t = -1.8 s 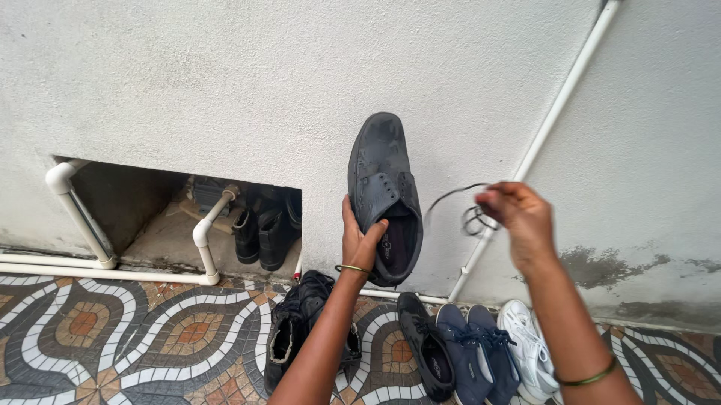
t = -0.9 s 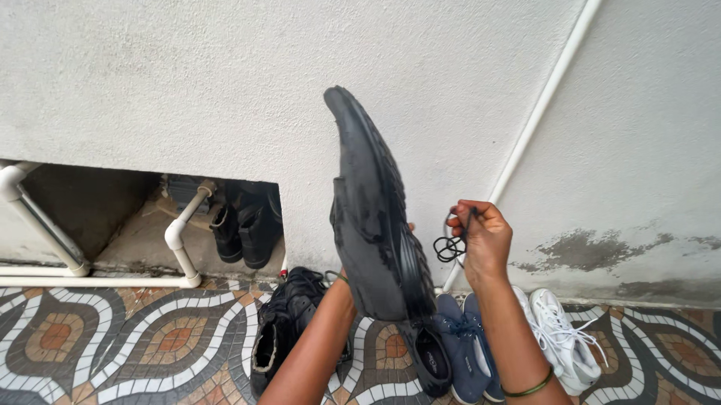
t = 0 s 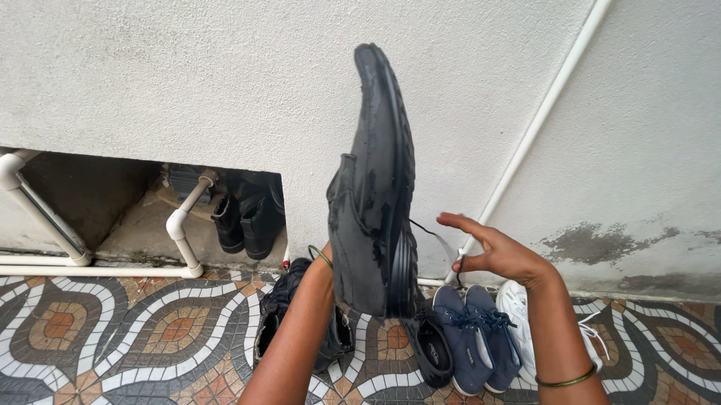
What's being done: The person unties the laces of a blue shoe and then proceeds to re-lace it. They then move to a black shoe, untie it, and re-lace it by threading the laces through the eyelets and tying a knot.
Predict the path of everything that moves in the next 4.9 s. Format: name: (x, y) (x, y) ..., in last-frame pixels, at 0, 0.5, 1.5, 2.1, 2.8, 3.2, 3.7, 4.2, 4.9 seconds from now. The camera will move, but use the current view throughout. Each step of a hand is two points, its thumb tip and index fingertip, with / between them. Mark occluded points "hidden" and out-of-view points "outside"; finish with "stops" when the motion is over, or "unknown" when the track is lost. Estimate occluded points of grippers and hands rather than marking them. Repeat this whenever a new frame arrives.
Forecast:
black leather shoe: (375, 191) (429, 206) (426, 205) (417, 207) (414, 205) (416, 202) (424, 208) (430, 214) (433, 217)
black shoelace: (442, 243) hidden hidden (465, 196) (458, 243) (468, 242) (465, 265) (441, 266) (445, 260)
left hand: (377, 212)/(390, 209) (390, 233)/(399, 234) (413, 235)/(380, 191) (420, 251)/(370, 179) (417, 256)/(369, 180) (420, 254)/(368, 178) (420, 263)/(378, 182) (419, 264)/(386, 183) (414, 270)/(390, 187)
right hand: (447, 268)/(437, 220) (428, 241)/(425, 218) (472, 205)/(467, 201) (469, 202)/(468, 198) (458, 215)/(460, 213) (467, 210)/(465, 204) (458, 221)/(461, 218) (458, 228)/(464, 229) (452, 234)/(446, 218)

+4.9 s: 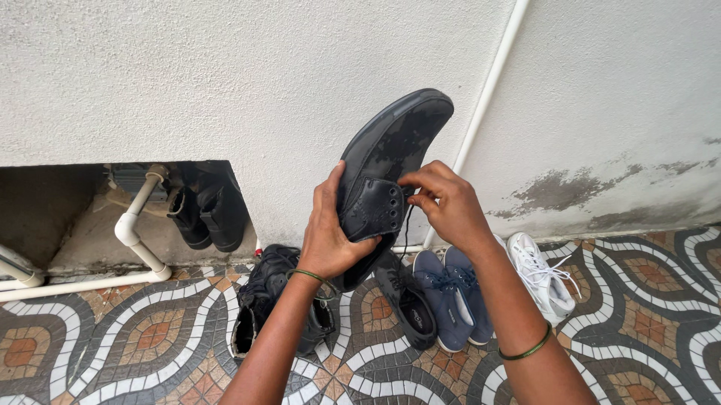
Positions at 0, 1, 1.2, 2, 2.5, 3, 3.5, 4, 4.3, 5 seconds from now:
black leather shoe: (389, 186) (393, 202) (395, 199) (387, 200) (384, 198) (383, 200) (383, 202) (379, 199) (375, 206) (358, 220)
black shoelace: (407, 228) (424, 244) (425, 233) (419, 229) (401, 193) (408, 234) (402, 239) (397, 237) (408, 179) (406, 250)
left hand: (377, 243)/(338, 159) (362, 243)/(349, 166) (366, 243)/(357, 166) (378, 245)/(347, 170) (377, 246)/(351, 169) (371, 249)/(354, 171) (370, 249)/(357, 171) (366, 244)/(352, 168) (363, 249)/(350, 177) (355, 251)/(332, 190)
right hand: (410, 201)/(402, 185) (422, 225)/(418, 229) (426, 188)/(420, 191) (407, 193)/(404, 188) (402, 195)/(398, 190) (399, 197)/(397, 190) (393, 200)/(391, 192) (393, 201)/(392, 187) (426, 160)/(425, 156) (416, 182)/(413, 180)

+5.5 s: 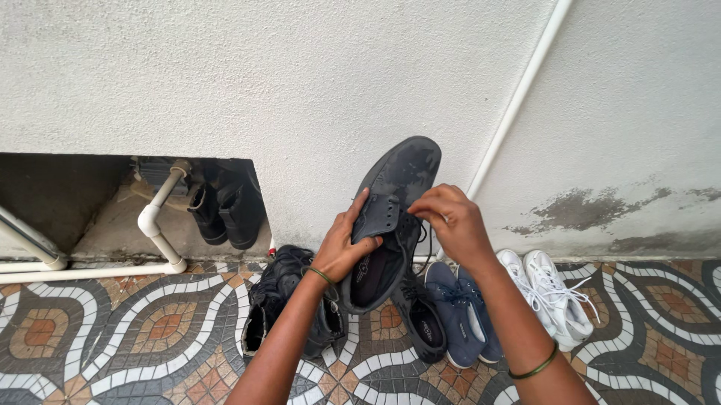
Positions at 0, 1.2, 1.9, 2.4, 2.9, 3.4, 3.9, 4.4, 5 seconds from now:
black leather shoe: (391, 219) (393, 240) (392, 226) (389, 222) (379, 211) (377, 208) (345, 195) (373, 200) (336, 189)
black shoelace: (428, 239) (426, 273) (441, 245) (436, 241) (420, 243) (408, 238) (404, 215) (408, 219) (411, 199)
left hand: (380, 244)/(363, 188) (377, 262)/(380, 212) (367, 253)/(370, 199) (361, 248)/(366, 196) (350, 238)/(354, 188) (350, 232)/(352, 186) (327, 222)/(315, 177) (355, 233)/(344, 180) (330, 217)/(307, 172)
right hand: (418, 214)/(412, 210) (420, 252)/(417, 256) (422, 228)/(415, 236) (432, 217)/(411, 235) (410, 232)/(408, 221) (403, 212)/(404, 210) (518, 246)/(509, 247) (409, 223)/(413, 201) (481, 226)/(473, 214)

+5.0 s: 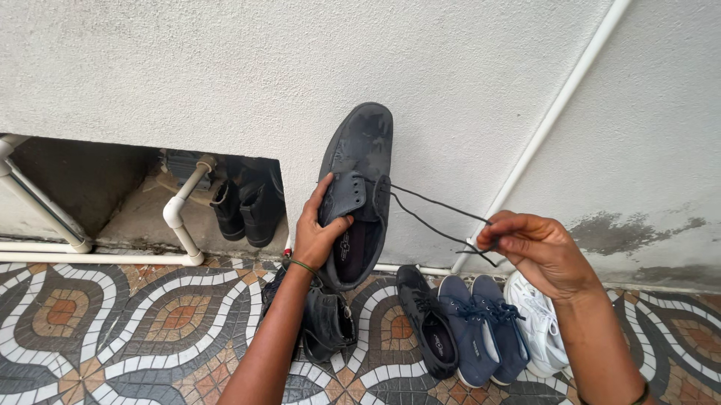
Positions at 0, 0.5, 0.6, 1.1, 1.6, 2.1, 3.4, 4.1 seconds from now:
black leather shoe: (357, 195) (368, 200) (375, 204) (395, 204) (388, 198) (375, 190) (389, 192) (396, 192)
black shoelace: (434, 210) (436, 197) (425, 202) (408, 198) (439, 192) (451, 197) (414, 190) (414, 200)
left hand: (350, 221)/(330, 175) (359, 228)/(343, 180) (369, 230)/(351, 183) (395, 232)/(372, 182) (387, 226)/(361, 178) (372, 214)/(347, 173) (387, 224)/(361, 175) (396, 230)/(369, 176)
right hand: (503, 242)/(496, 229) (494, 212)/(490, 205) (459, 222)/(459, 214) (412, 208)/(408, 194) (456, 193)/(451, 188) (509, 191)/(507, 180) (415, 208)/(417, 203) (414, 201)/(410, 199)

